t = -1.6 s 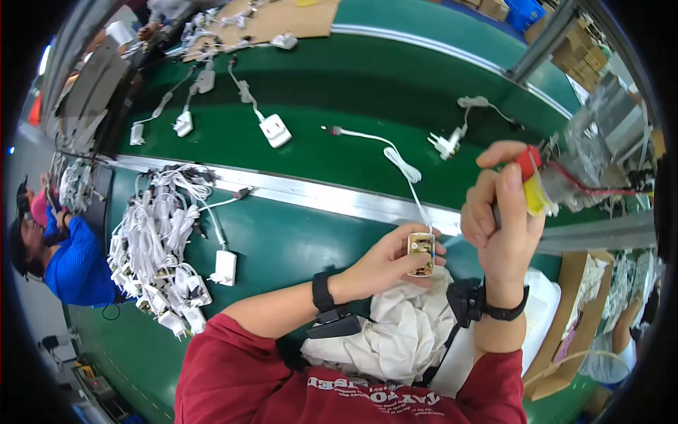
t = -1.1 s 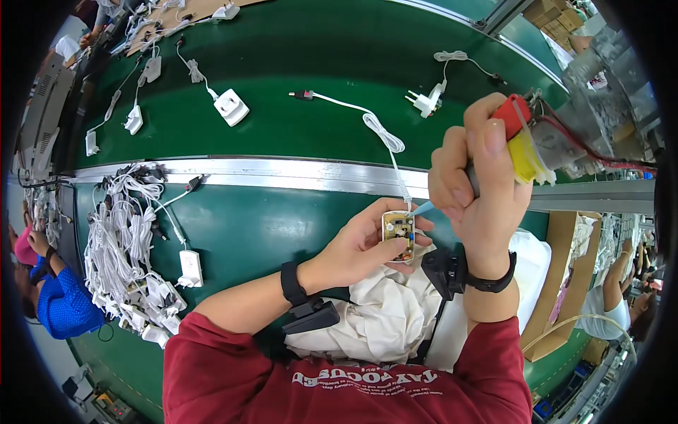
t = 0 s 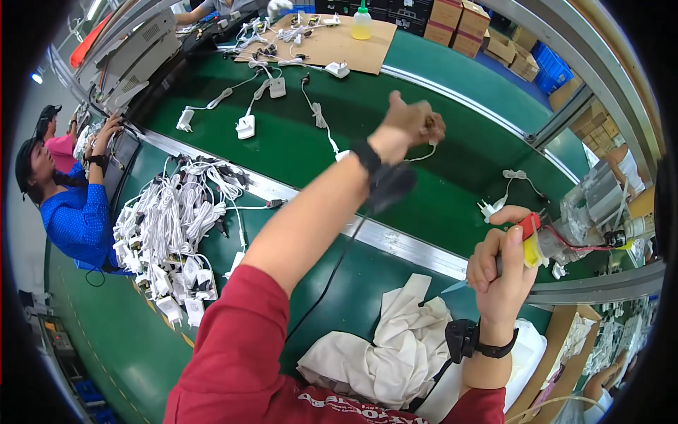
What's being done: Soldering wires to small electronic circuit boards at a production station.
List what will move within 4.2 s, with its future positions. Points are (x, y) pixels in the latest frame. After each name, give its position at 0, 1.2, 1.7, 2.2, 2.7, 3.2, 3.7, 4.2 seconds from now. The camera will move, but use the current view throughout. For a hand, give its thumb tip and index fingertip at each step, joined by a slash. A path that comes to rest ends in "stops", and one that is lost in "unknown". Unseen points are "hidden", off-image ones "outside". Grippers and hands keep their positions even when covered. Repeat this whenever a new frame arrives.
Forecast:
glue dispenser with red switch and blue nozzle: (532, 246) (527, 245) (524, 245) (515, 250) (526, 256) (529, 251) (533, 248) (520, 239)
white power adapter with cable: (429, 127) (499, 207) hidden hidden hidden hidden hidden hidden
white power adapter with cable: (343, 156) (429, 274) (430, 272) (435, 273) (490, 206) (481, 220) stops
white power adapter with cable: (246, 127) (246, 127) (246, 127) (246, 127) (246, 127) (322, 167) (407, 216) (430, 282)
left hand: (429, 113)/(431, 111) (428, 276)/(441, 259) (426, 272)/(441, 257) (427, 271)/(445, 258) (495, 228)/(505, 199) (439, 207)/(436, 183) (411, 220)/(413, 209) (430, 298)/(441, 277)
right hand: (520, 226)/(498, 220) (517, 221)/(496, 227) (513, 221)/(495, 228) (499, 232)/(483, 234) (517, 237)/(488, 224) (514, 228)/(491, 223) (517, 226)/(500, 220) (509, 217)/(491, 219)

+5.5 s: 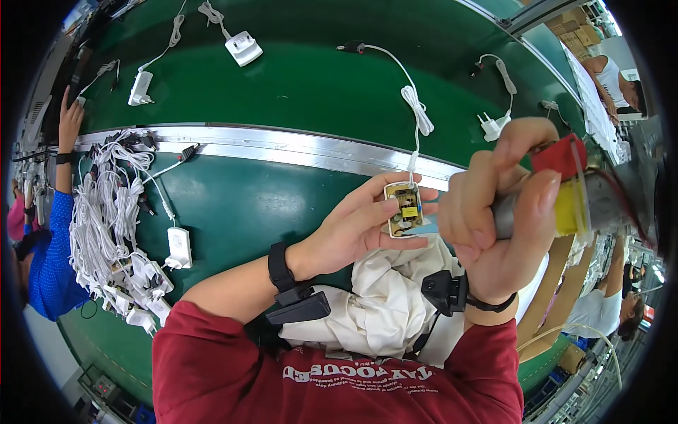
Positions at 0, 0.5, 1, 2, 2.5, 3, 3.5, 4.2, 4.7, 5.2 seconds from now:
glue dispenser with red switch and blue nozzle: (567, 206) (556, 205) (570, 217) (584, 178) (575, 184) (563, 204) (552, 206) (569, 199) (555, 193) (582, 202)
white power adapter with cable: (404, 209) (404, 208) (427, 180) (475, 114) (475, 114) (475, 114) (475, 114) (475, 114) hidden hidden
white power adapter with cable: (244, 48) (244, 48) (244, 48) (414, 240) (406, 234) (391, 206) (397, 205) (416, 156) (423, 87) (439, 101)
white power adapter with cable: (141, 88) (141, 88) (141, 88) (141, 88) (141, 88) (141, 88) (141, 88) (141, 88) (141, 88) (312, 102)
left hand: (395, 198)/(418, 178) (395, 198)/(420, 179) (468, 125)/(473, 96) (420, 237)/(432, 204) (416, 242)/(432, 207) (397, 205)/(412, 179) (391, 194)/(416, 178) (435, 173)/(438, 148) (408, 97)/(401, 70) (349, 98)/(327, 88)
right hand: (558, 165)/(505, 163) (552, 177)/(489, 142) (565, 176)/(501, 136) (574, 127)/(517, 111) (565, 133)/(521, 144) (552, 165)/(501, 162) (535, 179)/(489, 170) (572, 170)/(495, 110) (546, 152)/(488, 121) (571, 153)/(508, 117)

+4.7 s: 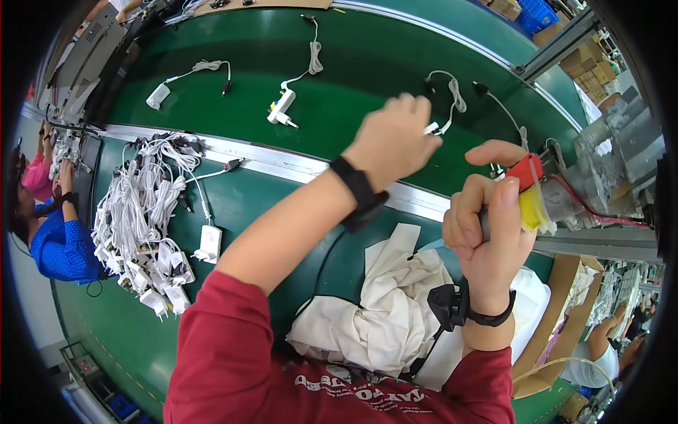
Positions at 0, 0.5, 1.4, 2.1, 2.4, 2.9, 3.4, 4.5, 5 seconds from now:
glue dispenser with red switch and blue nozzle: (530, 209) (549, 210) (550, 196) (548, 199) (531, 213) (525, 220) (532, 219) (536, 223) (552, 210)
white power adapter with cable: (282, 106) (350, 132) (409, 236) (405, 233) (395, 223) (401, 222) (404, 227) (446, 132) (446, 132)
white power adapter with cable: (158, 96) (158, 96) (158, 96) (158, 96) (158, 96) (158, 96) (158, 96) (158, 96) (338, 145)
left hand: (426, 140)/(421, 116) (375, 137)/(358, 128) (418, 262)/(434, 233) (413, 253)/(428, 227) (408, 238)/(424, 215) (403, 229)/(430, 211) (406, 230)/(432, 216) (263, 69)/(258, 54) (360, 119)/(362, 120)
right hand: (517, 174)/(475, 155) (530, 169)/(487, 150) (543, 161)/(504, 168) (535, 175)/(493, 167) (512, 191)/(480, 191) (516, 207)/(477, 199) (514, 200)/(469, 188) (510, 185)/(473, 169) (537, 167)/(490, 154)

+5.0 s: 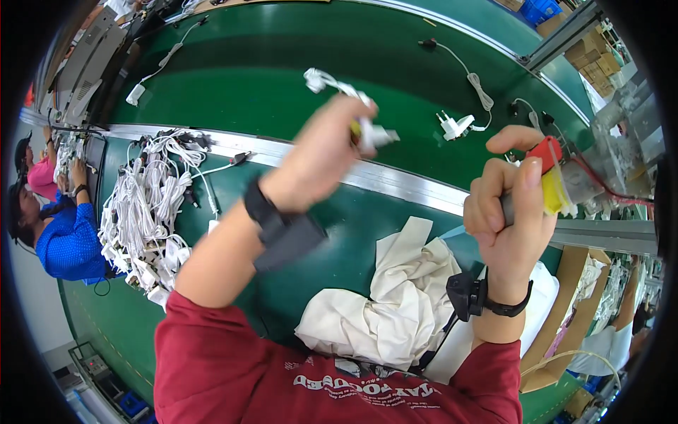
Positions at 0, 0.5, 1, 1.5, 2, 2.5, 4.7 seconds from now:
glue dispenser with red switch and blue nozzle: (553, 190) (546, 175) (539, 177) (527, 185) (523, 181) (518, 189) (493, 175)
white power adapter with cable: (366, 134) (419, 242) (417, 240) (407, 219) (411, 217) (414, 219) (417, 114)
white power adapter with cable: (136, 94) (136, 94) (136, 94) (136, 94) (136, 94) (136, 94) (138, 78)
left hand: (370, 112)/(371, 113) (426, 249)/(438, 225) (423, 250)/(437, 221) (410, 223)/(423, 200) (407, 215)/(426, 194) (406, 209)/(431, 195) (86, 95)/(111, 68)
right hand: (539, 152)/(496, 143) (534, 141)/(492, 136) (531, 146)/(491, 147) (513, 160)/(481, 163) (509, 164)/(477, 165) (494, 165)/(470, 164) (471, 143)/(441, 138)

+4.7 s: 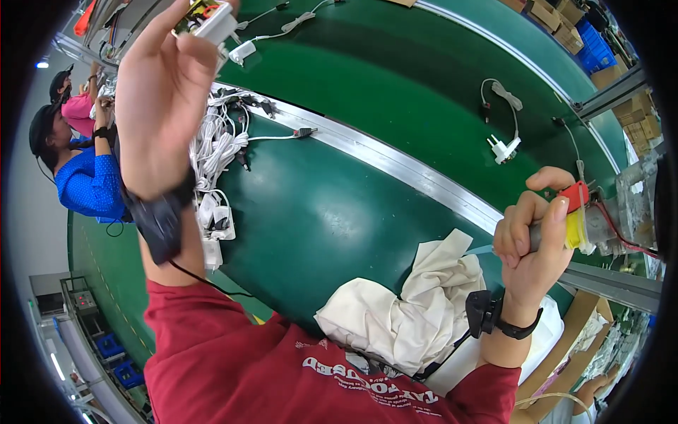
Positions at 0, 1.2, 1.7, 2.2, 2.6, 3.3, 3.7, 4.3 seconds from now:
glue dispenser with red switch and blue nozzle: (573, 229) (542, 181) (536, 162) (527, 157) (520, 166) (504, 161) (515, 156) (520, 178)
white power adapter with cable: (209, 23) (425, 105) (424, 238) (424, 234) (419, 212) (425, 208) (429, 206) (471, 128)
left hand: (150, 17)/outside (429, 85)/(433, 80) (430, 238)/(450, 217) (428, 236)/(448, 215) (421, 209)/(439, 192) unknown
right hand: (566, 195)/(535, 180) (523, 144)/(494, 142) (523, 127)/(499, 137) (516, 127)/(494, 142) (516, 137)/(489, 152) (489, 150)/(474, 157) (512, 144)/(475, 123) (507, 149)/(478, 139)

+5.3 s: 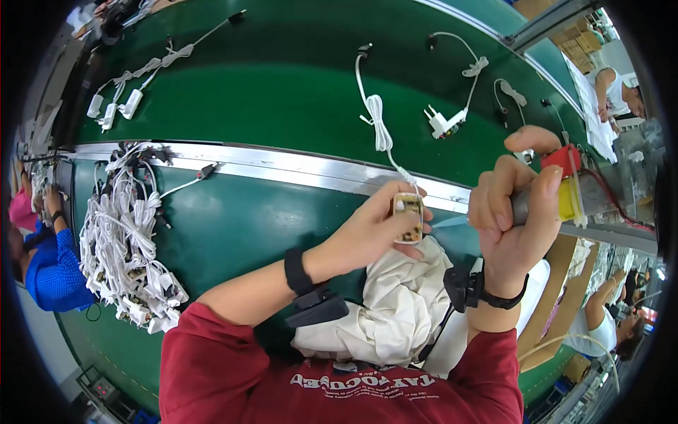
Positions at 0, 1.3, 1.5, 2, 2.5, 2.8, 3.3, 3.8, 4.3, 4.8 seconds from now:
glue dispenser with red switch and blue nozzle: (567, 198) (529, 187) (527, 185) (514, 184) (526, 170) (508, 171) (494, 160) (501, 144) (488, 139) (463, 139)
white power adapter with cable: (407, 218) (392, 204) (391, 200) (393, 200) (400, 146) (392, 93) (386, 99) stops
white power adapter with cable: (130, 104) (130, 104) (130, 104) (130, 104) (130, 104) (130, 104) (222, 73) (387, 199) (380, 198) (365, 177)
left hand: (419, 210)/(422, 191) (399, 209)/(412, 187) (399, 206)/(411, 185) (397, 202)/(414, 182) (421, 166)/(427, 134) (395, 115)/(388, 86) (225, 63)/(223, 62) (395, 209)/(403, 184) (389, 214)/(400, 184) (374, 182)/(381, 163)
right hand: (560, 168)/(513, 140) (522, 166)/(485, 167) (524, 162)/(485, 162) (518, 175)/(471, 163) (533, 157)/(475, 124) (501, 149)/(457, 133) (474, 134)/(441, 124) (486, 113)/(449, 107) (484, 113)/(446, 122) (469, 124)/(425, 127)

